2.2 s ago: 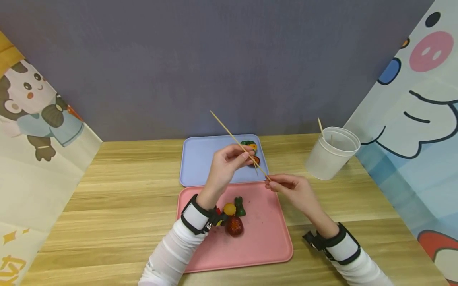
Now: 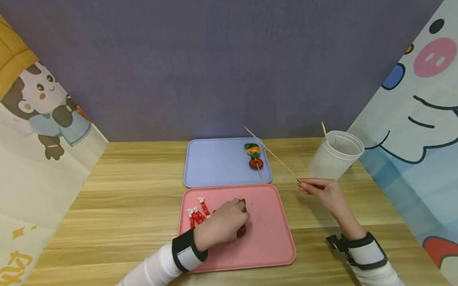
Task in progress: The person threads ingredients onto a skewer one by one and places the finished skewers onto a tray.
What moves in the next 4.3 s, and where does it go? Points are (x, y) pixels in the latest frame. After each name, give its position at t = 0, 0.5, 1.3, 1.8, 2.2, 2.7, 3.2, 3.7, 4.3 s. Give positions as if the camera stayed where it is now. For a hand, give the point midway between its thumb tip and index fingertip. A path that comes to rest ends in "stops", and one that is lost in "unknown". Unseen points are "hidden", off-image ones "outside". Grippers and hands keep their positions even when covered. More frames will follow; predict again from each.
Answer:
long bamboo skewer: (272, 154) (271, 155) (270, 150) (261, 148) (255, 146) (253, 148) (253, 153) stops
round brown mushroom: (240, 230) (241, 229) (237, 191) (224, 167) (215, 153) (211, 140) (207, 134) stops
left hand: (244, 229) (244, 229) (243, 195) (228, 168) (218, 152) (213, 140) (210, 133) stops
right hand: (304, 183) (303, 183) (303, 179) (297, 174) (295, 170) (297, 170) (297, 173) stops

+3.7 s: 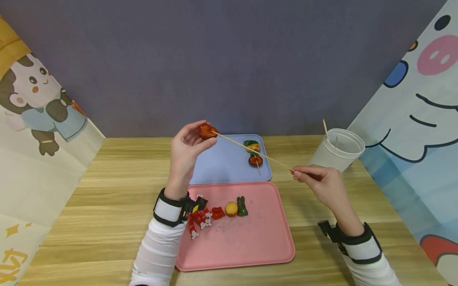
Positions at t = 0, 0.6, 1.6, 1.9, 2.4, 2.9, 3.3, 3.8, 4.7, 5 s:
long bamboo skewer: (253, 150) (253, 151) (252, 151) (250, 150) (247, 152) (247, 152) (245, 153) stops
round brown mushroom: (207, 132) (208, 132) (218, 137) (222, 138) (230, 144) (236, 148) (244, 156) (247, 158) (254, 164) (257, 168)
left hand: (210, 131) (211, 131) (221, 136) (224, 138) (234, 144) (240, 150) (247, 156) (253, 160) (258, 167) (262, 168)
right hand: (298, 172) (298, 173) (296, 173) (294, 174) (291, 176) (291, 177) (288, 180) (288, 181) (288, 184) (285, 184)

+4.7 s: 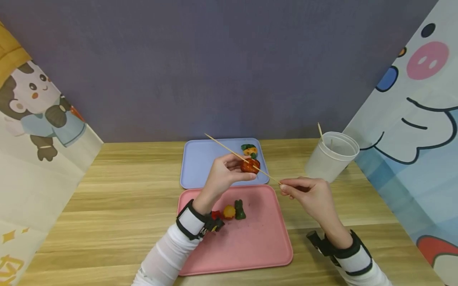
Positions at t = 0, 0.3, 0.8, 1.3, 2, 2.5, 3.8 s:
long bamboo skewer: (244, 160) (242, 158) (244, 160) (243, 159) (242, 156) (253, 160) (273, 162)
round brown mushroom: (250, 166) (254, 170) (258, 173) (264, 180) (262, 177) (274, 179) (291, 181)
left hand: (254, 169) (258, 171) (263, 175) (270, 180) (267, 178) (251, 189) (215, 217)
right hand: (284, 185) (281, 186) (281, 186) (278, 187) (276, 186) (288, 186) (306, 188)

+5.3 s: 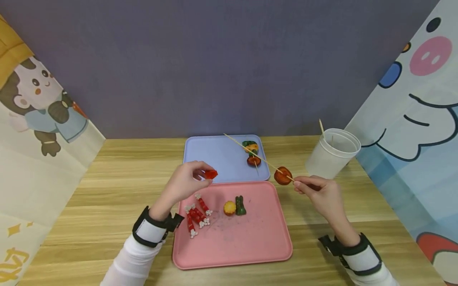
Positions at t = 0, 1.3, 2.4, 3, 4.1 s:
long bamboo skewer: (260, 157) (247, 159) stops
red pepper piece: (210, 174) (198, 135) (204, 137) (207, 142) (210, 144)
left hand: (214, 178) (195, 133) (201, 136) (207, 142) (210, 145)

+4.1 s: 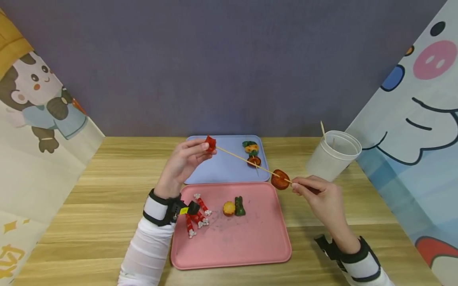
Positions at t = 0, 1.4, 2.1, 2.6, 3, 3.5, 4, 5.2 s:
long bamboo skewer: (249, 162) (241, 168) (243, 170) (239, 174) (240, 174) (254, 166) (267, 164) (277, 162)
round brown mushroom: (281, 180) (268, 185) (267, 188) (265, 190) (265, 190) (277, 184) (288, 183) (294, 178)
red pepper piece: (210, 144) (249, 172) (249, 174) (255, 182) (254, 182) (267, 174) (279, 172) (285, 169)
left hand: (210, 145) (246, 172) (251, 176) (256, 182) (255, 182) (244, 188) (235, 207) (233, 213)
right hand: (295, 185) (285, 192) (282, 195) (279, 195) (279, 195) (291, 190) (302, 189) (308, 186)

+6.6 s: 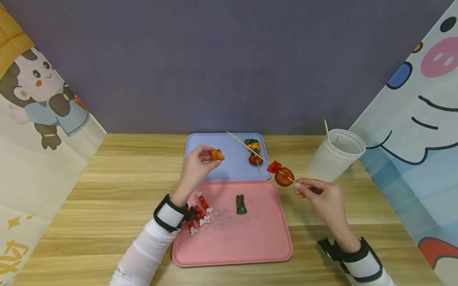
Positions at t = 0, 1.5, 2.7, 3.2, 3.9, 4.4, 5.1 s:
round brown mushroom: (285, 177) (286, 176) (284, 180) (281, 182) (280, 183) stops
yellow corn piece: (217, 155) (209, 126) (214, 129) (223, 135) (230, 139) (238, 146) (254, 159)
left hand: (219, 156) (208, 126) (213, 129) (220, 134) (229, 139) (236, 145) (252, 158)
right hand: (299, 185) (302, 185) (300, 188) (297, 190) (295, 193) stops

